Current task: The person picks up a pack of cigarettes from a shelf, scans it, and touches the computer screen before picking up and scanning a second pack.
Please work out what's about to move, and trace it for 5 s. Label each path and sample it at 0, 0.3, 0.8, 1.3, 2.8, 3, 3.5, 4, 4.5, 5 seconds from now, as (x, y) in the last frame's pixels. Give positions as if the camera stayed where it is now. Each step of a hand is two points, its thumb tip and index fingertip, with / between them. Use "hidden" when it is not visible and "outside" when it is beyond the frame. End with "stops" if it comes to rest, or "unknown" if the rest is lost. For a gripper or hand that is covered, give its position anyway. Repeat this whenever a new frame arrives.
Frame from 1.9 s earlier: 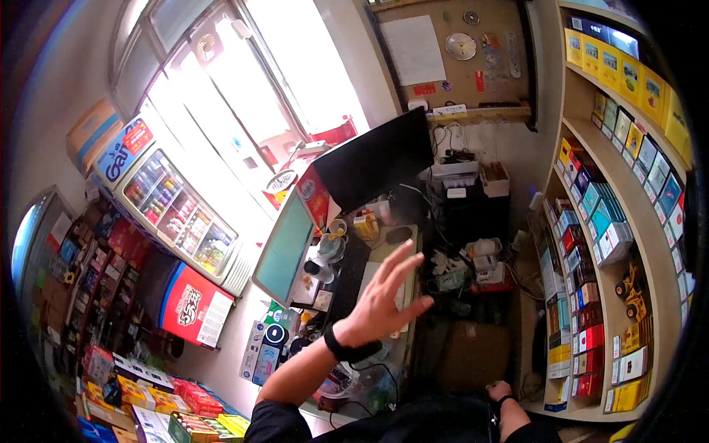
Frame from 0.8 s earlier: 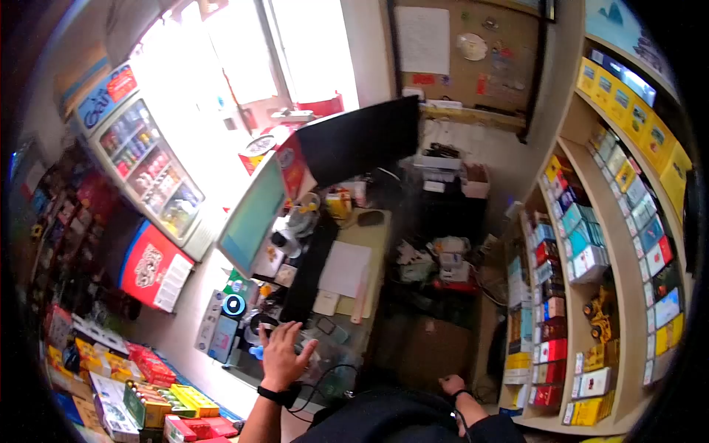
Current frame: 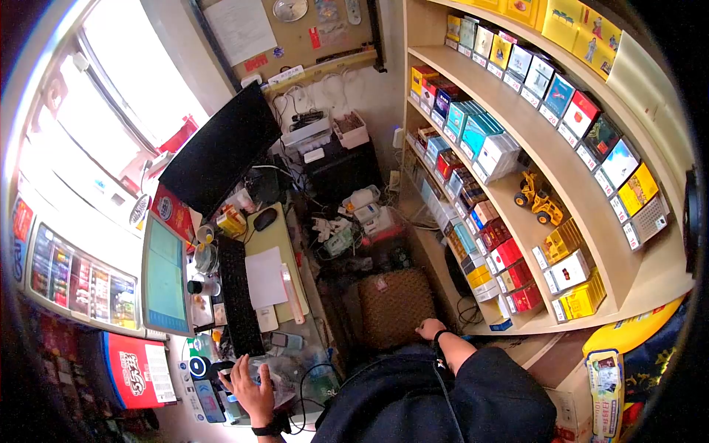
red and gold cigarette pack: (511, 278) (511, 278) (511, 278) (511, 278) (511, 278) (511, 278) (511, 278) (514, 276) (436, 305) (326, 359)
left hand: (263, 366)/(246, 359) (264, 366)/(248, 358) (264, 366)/(246, 357) (265, 366)/(246, 358) (261, 364)/(245, 357) (261, 364)/(246, 356) (260, 364)/(246, 356) (261, 364)/(246, 355) (259, 365)/(245, 354) (280, 379)/(248, 364)
right hand: (414, 330)/(422, 331) (414, 330)/(423, 331) (417, 330)/(424, 330) (417, 330)/(424, 330) (436, 283)/(457, 261) (459, 280)/(482, 258) (508, 286)/(526, 270) (510, 284)/(521, 274) (431, 310)/(439, 297) (333, 364)/(329, 345)

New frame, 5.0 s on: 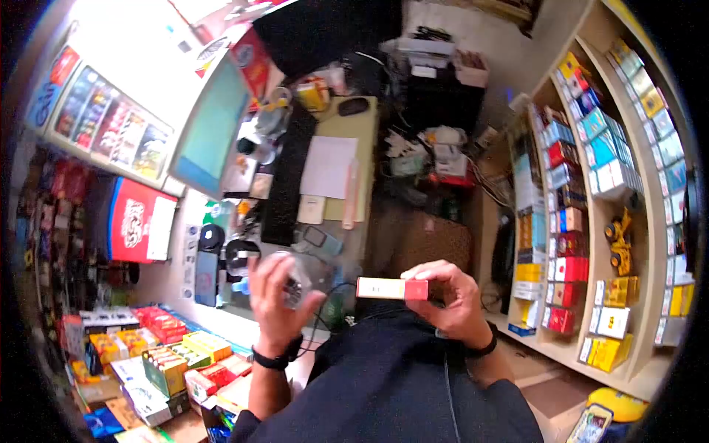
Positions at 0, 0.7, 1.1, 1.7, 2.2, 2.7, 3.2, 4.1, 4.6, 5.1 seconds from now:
red and gold cigarette pack: (392, 289) (319, 340) (190, 316) (202, 306) (205, 306) (194, 302) (343, 300) (389, 286) (437, 260) (430, 251)
left hand: (321, 291)/(292, 261) (335, 344)/(301, 331) (197, 316)/(188, 312) (201, 305)/(210, 309) (201, 305)/(211, 308) (198, 305)/(202, 299) (337, 314)/(328, 278) (332, 278)/(314, 245) (326, 274)/(310, 249) (322, 274)/(314, 255)
right hand: (408, 302)/(417, 277) (372, 314)/(356, 301) (387, 287)/(376, 284) (393, 276)/(382, 275) (396, 272)/(384, 271) (395, 271)/(384, 272) (392, 288)/(379, 275) (390, 302)/(382, 276) (437, 253)/(425, 239) (454, 218)/(415, 223)

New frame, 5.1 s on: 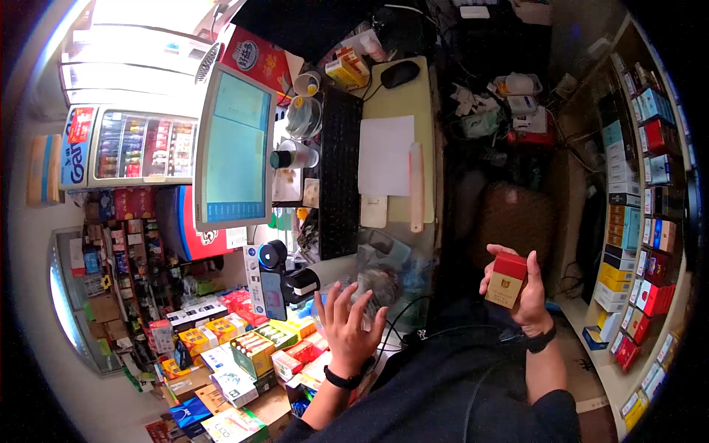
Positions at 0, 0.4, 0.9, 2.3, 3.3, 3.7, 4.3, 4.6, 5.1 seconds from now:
red and gold cigarette pack: (506, 280) (504, 274) (508, 277) (511, 292) (522, 331) (526, 332) (540, 319) (543, 309) (535, 301)
right hand: (538, 248)/(490, 247) (526, 251)/(493, 253) (525, 250)/(493, 250) (529, 251)/(490, 269) (550, 290)/(506, 309) (556, 292)/(515, 309) (567, 279)/(530, 292) (568, 269)/(533, 284) (557, 263)/(525, 277)

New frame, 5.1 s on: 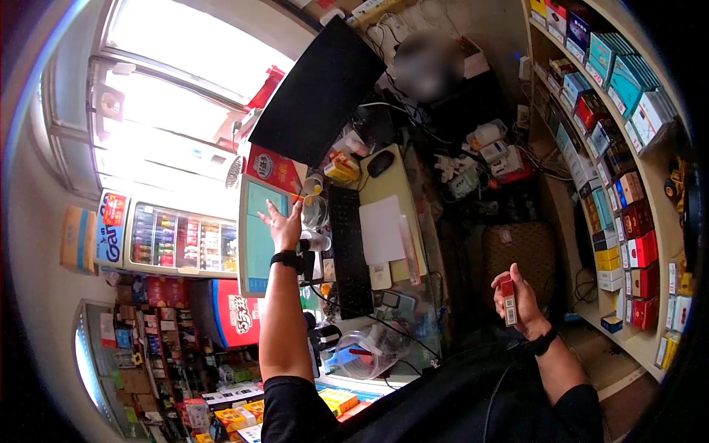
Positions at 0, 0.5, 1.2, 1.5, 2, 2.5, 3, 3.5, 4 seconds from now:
red and gold cigarette pack: (510, 302) (506, 303) (513, 302) (518, 300) (514, 299) (520, 294) stops
left hand: (301, 202)/(265, 201) (301, 210)/(261, 210) (303, 214)/(264, 207) (302, 219)/(264, 211) (308, 213)/(271, 204) (310, 208)/(294, 209) (303, 209)/(294, 219) (311, 208)/(300, 213) (308, 199)/(284, 191)
right hand: (517, 265)/(496, 287) (514, 265)/(493, 286) (520, 264)/(499, 286) (525, 262)/(504, 284) (521, 261)/(501, 283) (526, 256)/(507, 278) stops

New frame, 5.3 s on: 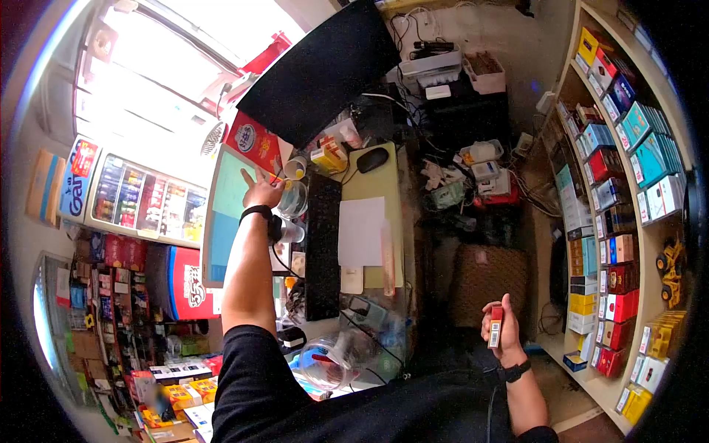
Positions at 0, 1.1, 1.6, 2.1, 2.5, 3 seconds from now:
red and gold cigarette pack: (495, 328) (490, 333) (502, 341) (482, 340) (477, 336) (480, 332)
left hand: (282, 183)/(255, 165) (421, 277)/(413, 237) (426, 280)/(418, 273) (426, 286)/(417, 277) (427, 291)/(417, 284) (427, 292)/(417, 284)
right hand: (509, 295)/(486, 311) (503, 298)/(478, 315) (518, 307)/(494, 322) (495, 307)/(473, 323) (486, 303)/(468, 319) (489, 300)/(471, 316)

